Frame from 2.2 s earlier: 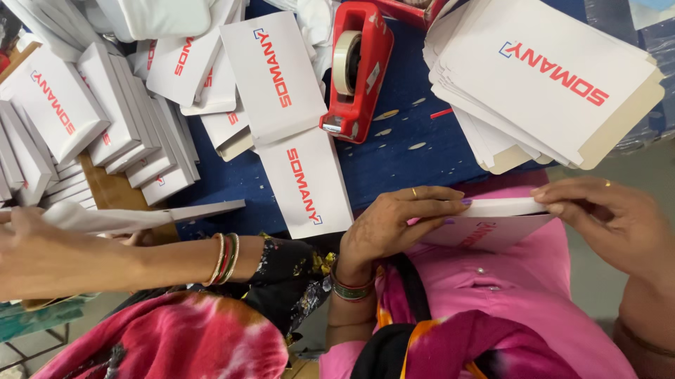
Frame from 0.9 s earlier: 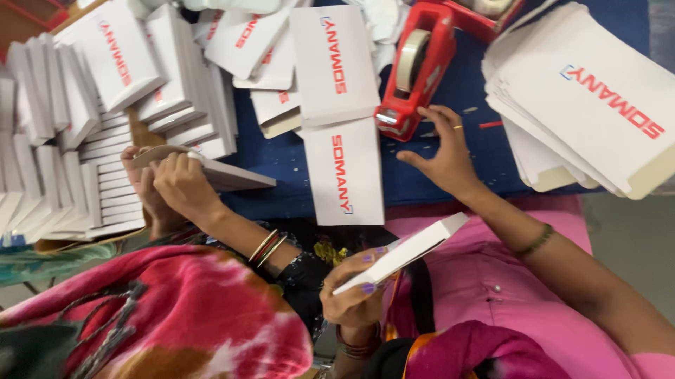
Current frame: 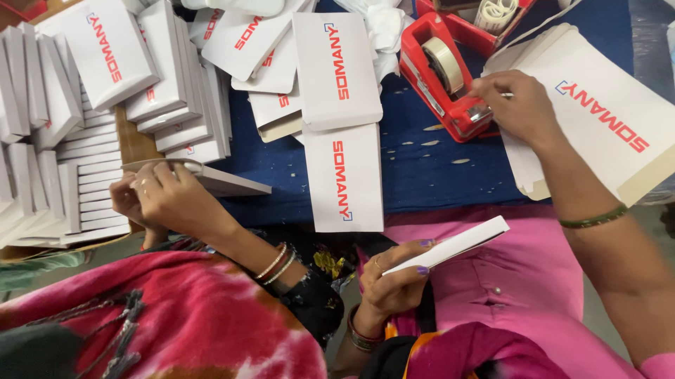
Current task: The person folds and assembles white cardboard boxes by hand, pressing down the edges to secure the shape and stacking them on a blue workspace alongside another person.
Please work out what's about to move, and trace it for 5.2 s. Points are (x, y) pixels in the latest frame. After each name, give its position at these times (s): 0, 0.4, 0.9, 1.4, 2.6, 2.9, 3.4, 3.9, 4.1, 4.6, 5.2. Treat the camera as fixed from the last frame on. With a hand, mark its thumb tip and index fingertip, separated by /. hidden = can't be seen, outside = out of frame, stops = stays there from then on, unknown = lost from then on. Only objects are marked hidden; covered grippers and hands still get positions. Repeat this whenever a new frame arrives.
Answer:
white SOMANY cardboard box: (448, 246) (451, 242) (449, 241) (436, 232) (464, 197) (460, 195) (462, 178) (302, 50) stops
white SOMANY cardboard box: (596, 116) (596, 116) (596, 116) (596, 116) (596, 116) (596, 116) (596, 116) (596, 116) (596, 116) (625, 120) (506, 181)
left hand: (431, 261)/(421, 266) (431, 256)/(420, 257) (429, 249)/(420, 251) (422, 240)/(413, 241) (456, 217)/(453, 211) (445, 215)/(444, 189) (411, 225)/(367, 180) (401, 240)/(385, 220) (422, 229)/(419, 218) (479, 236)/(484, 226) (463, 207)/(464, 181)
right hand: (480, 87)/(480, 94) (487, 92)/(491, 101) (507, 133)/(500, 140) (516, 158)/(516, 154) (468, 206)/(518, 130) (459, 207)/(506, 128) (502, 191)/(508, 177) (423, 109)/(428, 72) (530, 139)/(553, 109) (618, 193)/(627, 172) (569, 189)/(606, 161)

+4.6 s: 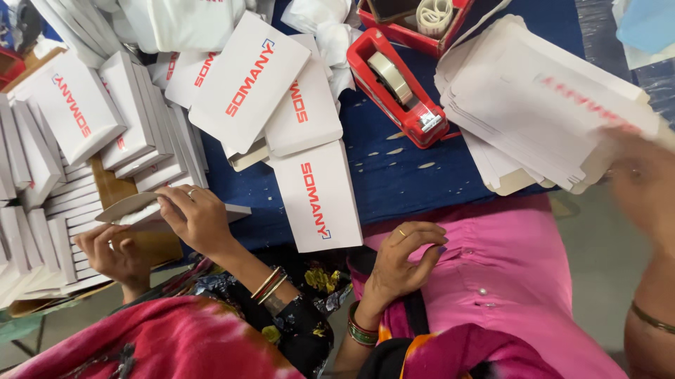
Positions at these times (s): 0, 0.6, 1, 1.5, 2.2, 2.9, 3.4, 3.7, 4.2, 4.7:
white SOMANY cardboard box: (570, 105) (465, 186) (505, 204) (483, 252) (465, 217) (460, 193) (454, 188) (459, 201) (462, 203) (457, 200)
left hand: (440, 247)/(441, 238) (428, 215)/(424, 190) (440, 234)/(459, 212) (421, 288)/(488, 203) (437, 254)/(437, 157) (461, 255)/(424, 167) (457, 231)/(443, 190) (453, 226)/(447, 210) (466, 254)/(442, 184) (458, 231)/(439, 191)
right hand: (575, 179)/(580, 156) (511, 193)/(537, 164) (488, 255)/(484, 219) (523, 275)/(506, 263) (496, 181)/(501, 129) (505, 199)/(478, 144) (480, 214)/(486, 142) (493, 197)/(495, 139) (495, 216)/(469, 165) (477, 206)/(472, 164)

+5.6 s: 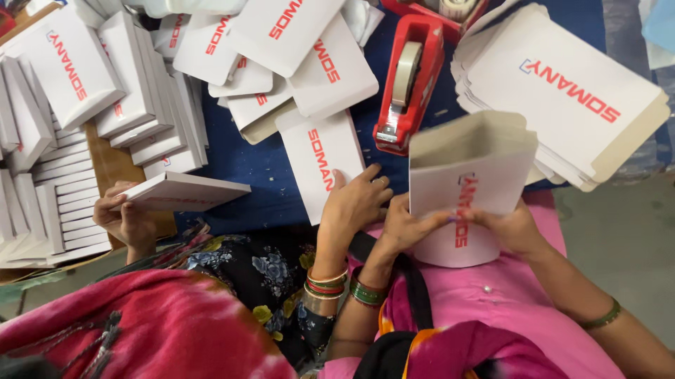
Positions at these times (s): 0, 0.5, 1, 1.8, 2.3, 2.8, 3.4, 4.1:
white SOMANY cardboard box: (467, 189) (475, 201) (482, 170) (497, 214) (504, 224) (500, 200) (517, 215) (525, 238)
left hand: (448, 211)/(444, 198) (450, 223)/(455, 210) (440, 219)/(434, 184) (449, 215)/(424, 169) (455, 213)/(454, 198) (459, 199)/(458, 188) (471, 195)/(467, 162) (500, 216)/(513, 198)
right hand: (466, 216)/(469, 195) (482, 191)/(488, 166) (483, 217)/(490, 198) (537, 216)/(582, 184) (543, 214)/(558, 201) (534, 200)/(548, 192) (592, 195)/(602, 169) (577, 234)/(577, 214)

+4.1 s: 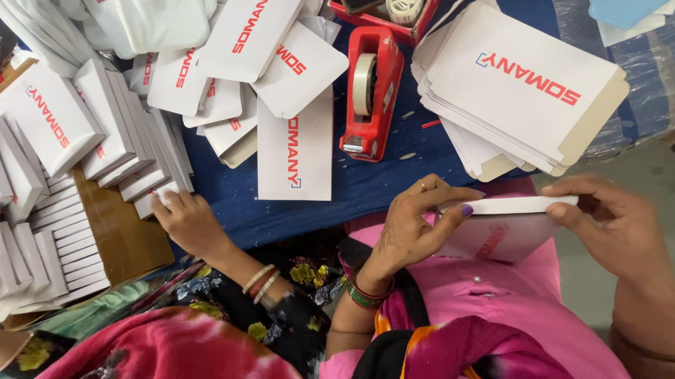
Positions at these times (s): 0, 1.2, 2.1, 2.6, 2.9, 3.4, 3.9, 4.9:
white SOMANY cardboard box: (498, 226) (494, 225) (387, 220) (397, 216) (396, 219) (399, 221) (433, 187) (429, 200)
left hand: (465, 211)/(475, 191) (459, 233)/(454, 219) (346, 271)/(333, 280) (354, 268)/(344, 274) (352, 264)/(339, 269) (356, 263)/(343, 272) (383, 237)/(375, 247) (391, 243)/(392, 238)
right hand: (553, 212)/(550, 192) (546, 216)/(546, 203) (439, 135)/(417, 113) (404, 111)/(411, 114) (451, 137)/(456, 141) (457, 155)/(452, 163) (430, 232)/(422, 224) (415, 227)/(450, 138)

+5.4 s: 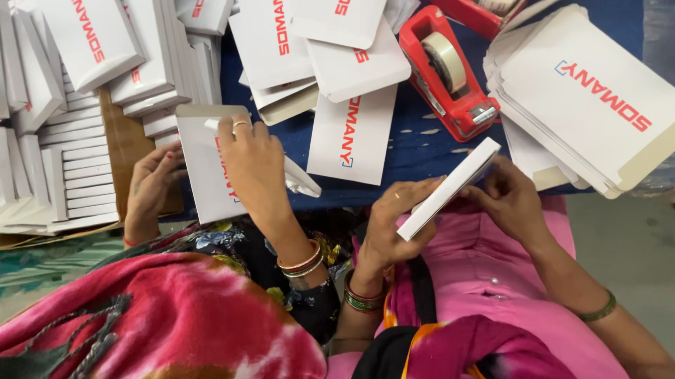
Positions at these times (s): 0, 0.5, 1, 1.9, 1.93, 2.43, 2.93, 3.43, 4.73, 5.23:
white SOMANY cardboard box: (449, 189) (438, 68) (280, 48) stops
white SOMANY cardboard box: (599, 97) (599, 97) (599, 97) (595, 115) (594, 116) (525, 152) (558, 192) (582, 239) (545, 168) (519, 185)
left hand: (430, 220)/(438, 182) (397, 213)/(368, 182) (271, 246)/(217, 234) (162, 144)/(114, 146) (177, 144)/(125, 145) (487, 189)/(468, 150) (485, 214)/(513, 193) (469, 274)/(542, 201) (469, 196)/(464, 131) (507, 245)/(476, 156)
right hand: (464, 193)/(479, 156) (459, 55)/(469, 26) (528, 123)/(547, 101) (560, 187)/(575, 156) (565, 187)/(576, 157) (556, 205)/(559, 183) (540, 208)/(565, 181) (262, 161)/(265, 142) (169, 144)/(173, 135) (163, 161)/(158, 151)

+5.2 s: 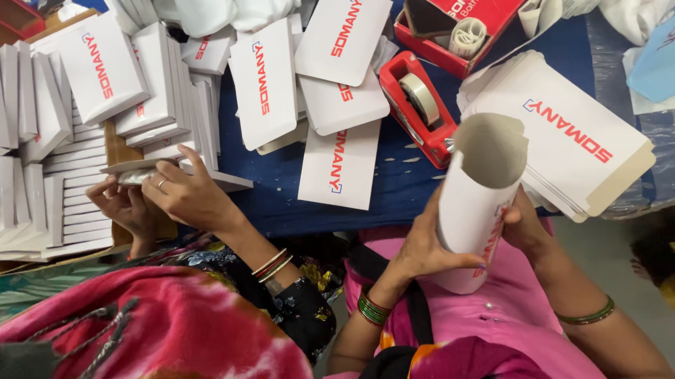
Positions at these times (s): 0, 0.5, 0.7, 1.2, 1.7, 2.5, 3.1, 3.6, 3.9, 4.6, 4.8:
white SOMANY cardboard box: (477, 202) (455, 193) (463, 201) (436, 192) (468, 194) (463, 187) (464, 198) (457, 197) (462, 203) (448, 214) (433, 169)
left hand: (482, 261)/(449, 176) (443, 215)/(437, 195) (439, 222)/(433, 201) (423, 213)/(420, 198) (425, 233)/(421, 208) (412, 193)/(412, 181) (422, 209)/(417, 197) (426, 208)/(425, 198) (439, 193)/(440, 179) (428, 193)/(428, 182) (447, 235)/(453, 226)
right hand: (152, 189)/(147, 179) (449, 192)/(445, 135) (495, 222)/(469, 180) (460, 232)/(461, 208) (473, 208)/(479, 184) (504, 185)/(536, 153) (519, 190)/(532, 171) (529, 175)/(530, 177) (477, 174)/(480, 172) (466, 202)/(466, 194) (481, 192)/(481, 182)

